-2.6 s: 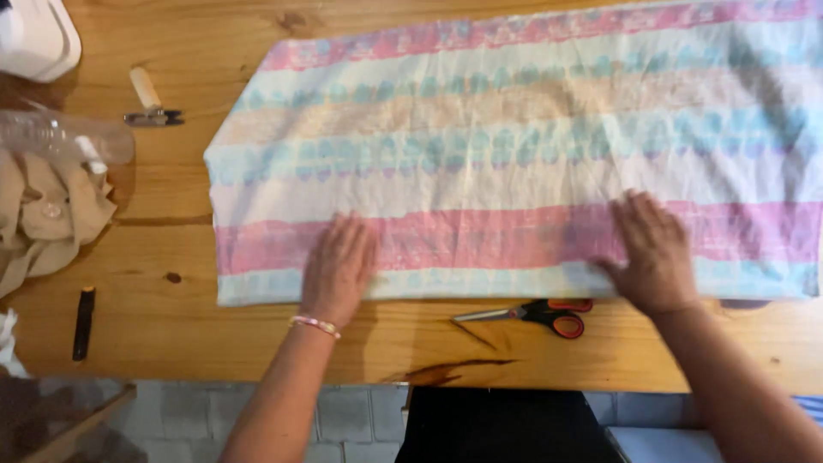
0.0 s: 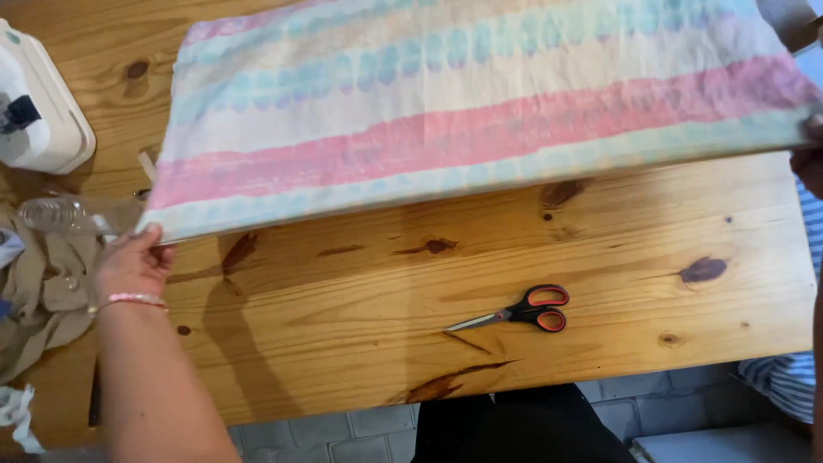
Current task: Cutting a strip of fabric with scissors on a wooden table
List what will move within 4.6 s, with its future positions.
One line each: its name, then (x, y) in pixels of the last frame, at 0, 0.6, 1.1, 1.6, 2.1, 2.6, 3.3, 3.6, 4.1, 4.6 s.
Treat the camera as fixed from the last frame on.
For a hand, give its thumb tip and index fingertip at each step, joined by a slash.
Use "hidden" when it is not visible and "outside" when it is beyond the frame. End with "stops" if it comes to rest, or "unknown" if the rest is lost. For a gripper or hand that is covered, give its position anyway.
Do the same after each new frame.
pastel striped fabric: (476, 96) (468, 160) (462, 200) (458, 205) (451, 168) stops
black and red handled scissors: (514, 313) (514, 313) (514, 313) (514, 313) (498, 316) (532, 220) (540, 223) (535, 228) (553, 290) outside
left hand: (160, 225)/(147, 230) (222, 302)/(215, 307) (228, 309)/(218, 314) (235, 298)/(221, 294) (344, 279)/(293, 241) (411, 231)/(371, 175) (348, 162)/(301, 112) (263, 150)/(197, 119) (382, 148)/(327, 96) (658, 130)/(613, 78)
right hand: (796, 118)/(802, 123) (736, 218)/(760, 233) unknown

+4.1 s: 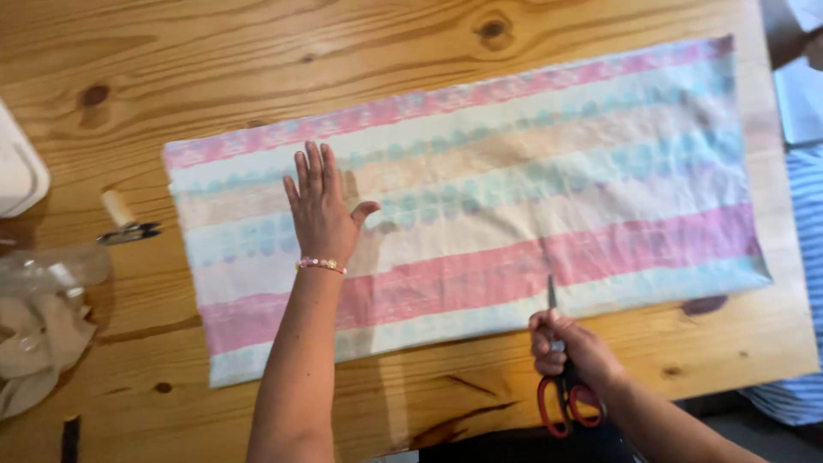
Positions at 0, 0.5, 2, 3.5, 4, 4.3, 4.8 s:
black and red handled scissors: (561, 360) (809, 398) outside (803, 24) (807, 50) (787, 61) (778, 56)
left hand: (386, 203)/(328, 149) (664, 193)/(624, 141) (809, 229)/(758, 182) (801, 92)/(731, 65) (810, 93)/(731, 72) (821, 86)/(743, 70) (776, 86)/(762, 76)
right hand: (554, 317)/(537, 329) outside/(815, 409) outside/(801, 143) outside outside outside outside

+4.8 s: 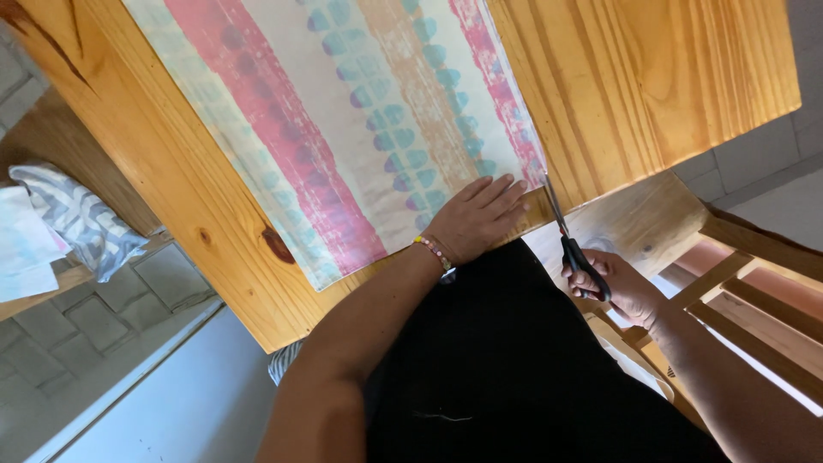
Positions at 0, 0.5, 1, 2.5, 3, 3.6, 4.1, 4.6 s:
black and red handled scissors: (568, 242) (578, 246) (568, 244) (565, 227) stops
left hand: (515, 218)/(524, 203) (511, 202)/(525, 175) (509, 207)/(528, 182) (519, 219)/(538, 195) (524, 236)/(537, 192) (523, 247)/(536, 191) stops
right hand: (568, 272)/(565, 274) (579, 279)/(574, 282) (569, 276)/(569, 277) (560, 262)/(569, 261) (557, 261)/(567, 263) (567, 260)/(568, 257) (562, 260)/(569, 255) (561, 261)/(559, 263)

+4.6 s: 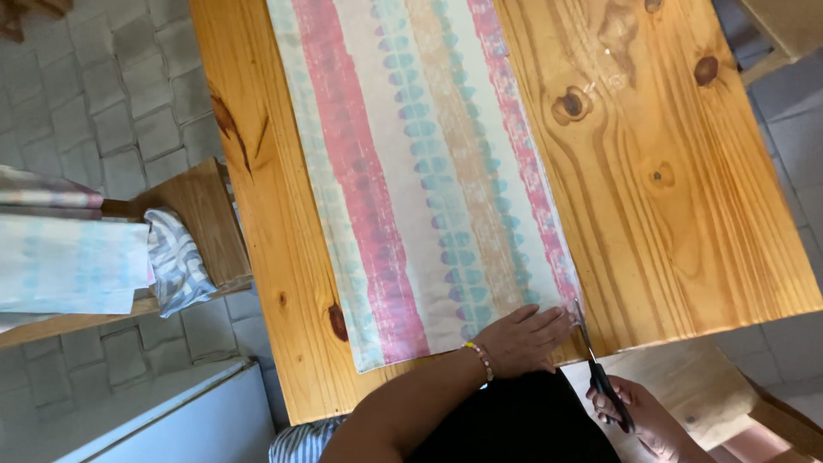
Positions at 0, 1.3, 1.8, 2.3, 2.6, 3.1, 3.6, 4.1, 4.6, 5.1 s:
left hand: (560, 368)/(574, 326) (565, 367)/(578, 324) (567, 370)/(570, 328) (566, 365)/(570, 332) (565, 360)/(578, 355) (552, 371)/(557, 369) (560, 382)/(564, 328) (561, 379)/(567, 327) (565, 378)/(577, 325) (571, 378)/(578, 324)

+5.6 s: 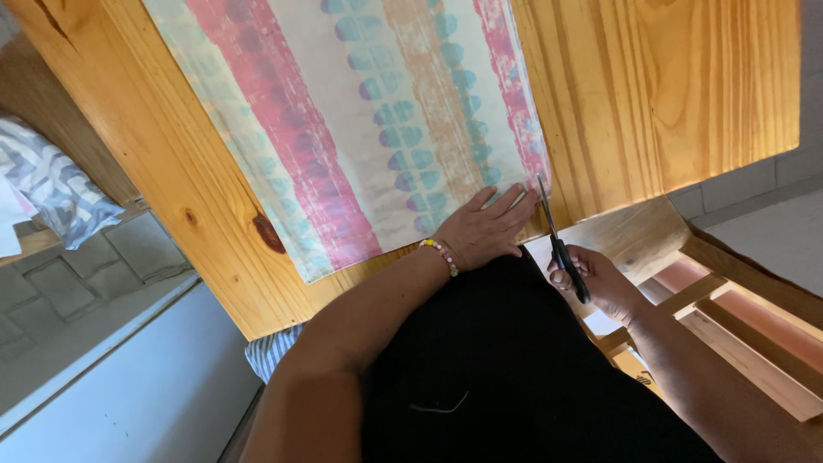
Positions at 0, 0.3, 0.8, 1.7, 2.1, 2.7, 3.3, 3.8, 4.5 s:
left hand: (528, 260)/(533, 207) (528, 257)/(530, 210) (528, 252)/(531, 210) (524, 240)/(527, 213) stops

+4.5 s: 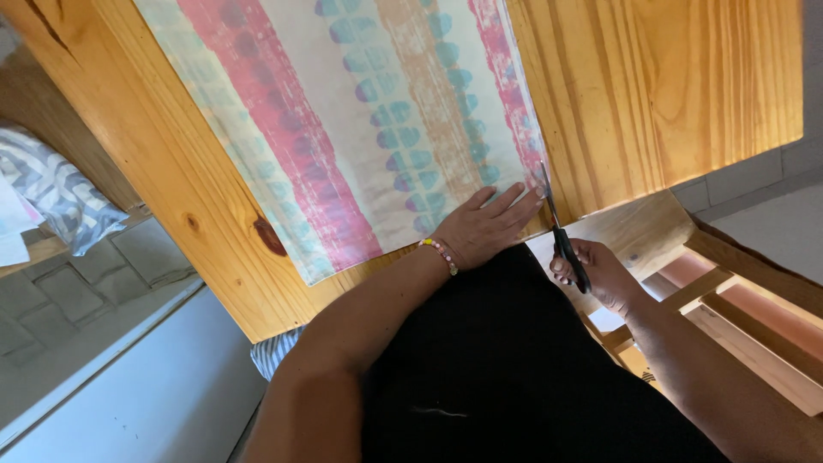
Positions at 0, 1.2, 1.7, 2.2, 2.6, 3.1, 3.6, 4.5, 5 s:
black and red handled scissors: (558, 230) (558, 228) (560, 228) (557, 221) (557, 222) (556, 214) (555, 210) (554, 201) (552, 199)
right hand: (547, 261)/(558, 265) (546, 258)/(553, 259) (548, 260)/(559, 263) (545, 255)/(560, 257) (545, 254)/(560, 261) (544, 248)/(559, 252) (544, 244)/(562, 249) (540, 233)/(562, 241) (538, 232)/(559, 241)

